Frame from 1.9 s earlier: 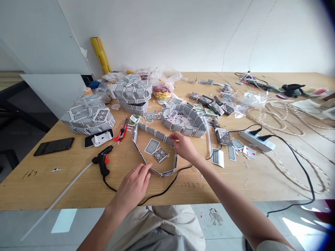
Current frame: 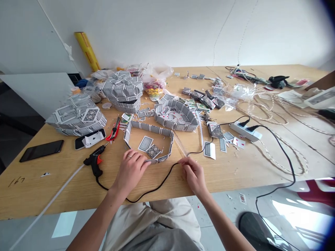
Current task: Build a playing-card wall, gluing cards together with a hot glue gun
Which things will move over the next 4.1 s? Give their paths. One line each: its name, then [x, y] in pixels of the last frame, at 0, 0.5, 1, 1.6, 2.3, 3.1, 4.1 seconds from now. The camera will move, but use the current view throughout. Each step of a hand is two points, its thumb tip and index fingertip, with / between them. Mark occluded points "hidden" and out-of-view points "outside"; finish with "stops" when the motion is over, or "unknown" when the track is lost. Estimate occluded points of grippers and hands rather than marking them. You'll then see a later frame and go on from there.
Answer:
six of hearts playing card: hidden hidden hidden hidden hidden [139, 126] [132, 125]
left hand: [149, 162]/[146, 164] [145, 159]/[144, 156] [92, 119]/[91, 117] [92, 122]/[93, 121] [88, 117]/[89, 118] [140, 110]/[146, 108] [135, 108]/[141, 108]
right hand: [185, 164]/[179, 164] [182, 164]/[177, 166] [182, 165]/[177, 166] [182, 165]/[176, 166] [181, 165]/[176, 166] [181, 165]/[176, 165] [199, 176]/[198, 174]

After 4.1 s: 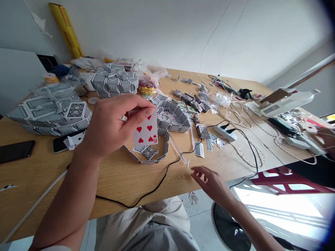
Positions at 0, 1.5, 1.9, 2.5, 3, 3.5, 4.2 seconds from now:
six of hearts playing card: [146, 128] [136, 114] [156, 96] [155, 108] [155, 110] [155, 109] [155, 104]
left hand: [150, 110]/[156, 110] [136, 92]/[133, 91] [153, 105]/[152, 92] [150, 104]/[148, 107] [152, 108]/[151, 95] [152, 112]/[156, 96] [154, 110]/[159, 98]
right hand: [193, 174]/[191, 172] [138, 140]/[133, 122] [150, 115]/[153, 104] [158, 105]/[157, 104] [160, 107]/[159, 98] [159, 109]/[159, 98] [159, 109]/[157, 101]

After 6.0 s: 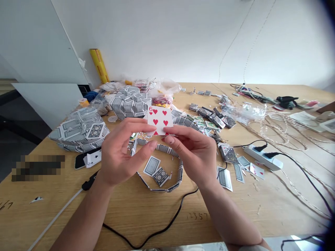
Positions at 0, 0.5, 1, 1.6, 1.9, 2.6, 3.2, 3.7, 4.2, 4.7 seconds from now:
six of hearts playing card: [160, 121] [164, 120] [166, 123] [164, 124] [163, 124] [166, 125] [163, 123] [161, 126] [165, 127] [166, 127]
left hand: [155, 140]/[156, 130] [154, 136]/[149, 134] [158, 135]/[143, 131] [158, 135]/[152, 149] [159, 137]/[149, 151] [157, 136]/[149, 150] [154, 136]/[143, 149] [158, 139]/[156, 151] [160, 139]/[156, 158] [160, 137]/[154, 161]
right hand: [164, 139]/[165, 130] [164, 139]/[180, 126] [164, 138]/[176, 124] [164, 136]/[169, 127] [162, 133]/[162, 144] [161, 138]/[161, 143] [162, 137]/[159, 150] [162, 140]/[166, 155] [165, 140]/[166, 162] [172, 139]/[173, 167]

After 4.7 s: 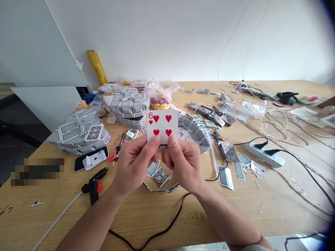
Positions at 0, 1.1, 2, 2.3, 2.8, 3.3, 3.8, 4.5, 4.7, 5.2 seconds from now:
ring-shaped wall of playing cards: [159, 173] [159, 173] [159, 173] [159, 173] [159, 173] [159, 173] [159, 173] [147, 192] [140, 201] [137, 200]
six of hearts playing card: [162, 128] [160, 128] [159, 129] [161, 134] [147, 189] [142, 217] [156, 250] [140, 215] [138, 207] [138, 197]
left hand: [157, 138]/[151, 163] [157, 135]/[153, 173] [152, 137]/[150, 169] [159, 151]/[155, 137] [141, 206]/[146, 205] [146, 239]/[151, 243] outside/[153, 226] [146, 222]/[137, 204] [144, 208]/[136, 195] [147, 196]/[137, 187]
right hand: [168, 139]/[171, 168] [162, 137]/[165, 170] [174, 133]/[160, 169] [179, 126]/[170, 172] [165, 197]/[170, 213] [155, 230]/[152, 217] [155, 233]/[156, 222] [163, 185]/[157, 185] [160, 183]/[154, 176] [159, 180]/[153, 174]

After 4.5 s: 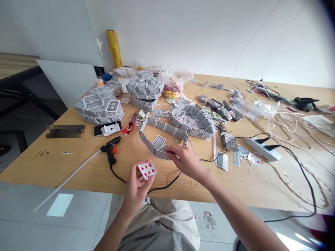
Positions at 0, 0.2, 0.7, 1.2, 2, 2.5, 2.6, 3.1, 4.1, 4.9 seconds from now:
six of hearts playing card: [148, 170] [146, 165] [147, 159] [148, 159] [149, 162] [152, 164] [152, 164] [151, 162] [147, 161] [161, 167]
left hand: [152, 174]/[145, 164] [151, 165]/[144, 157] [154, 158]/[146, 152] [153, 158]/[147, 152] [151, 161]/[145, 155] [155, 162]/[149, 159] [155, 160]/[149, 159] [154, 159]/[148, 155] [157, 159]/[155, 156] [158, 174]/[159, 160]
right hand: [168, 153]/[163, 153] [167, 149]/[162, 145] [166, 146]/[161, 143] [166, 146]/[161, 143] [164, 152]/[159, 146] [164, 156]/[157, 148] [164, 157]/[158, 148] [166, 155]/[160, 147] [165, 157]/[158, 149] [167, 170]/[163, 164]

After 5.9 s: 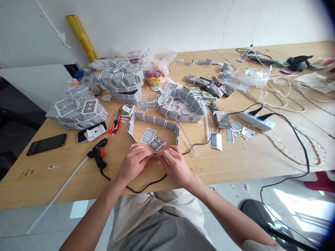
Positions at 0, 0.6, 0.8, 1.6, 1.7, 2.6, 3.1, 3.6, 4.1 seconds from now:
left hand: [150, 154]/[153, 157] [152, 155]/[154, 156] [151, 155]/[155, 155] [152, 155]/[156, 152] [152, 155]/[156, 151] [152, 155]/[156, 153] [152, 154]/[157, 151] [153, 153]/[155, 153] [151, 152]/[154, 154]
right hand: [160, 155]/[158, 159] [159, 156]/[157, 158] [159, 156]/[157, 157] [159, 156]/[156, 155] [159, 156]/[156, 155] [162, 156]/[157, 146] [162, 155]/[159, 151] [161, 155]/[159, 155] [159, 156]/[157, 158]

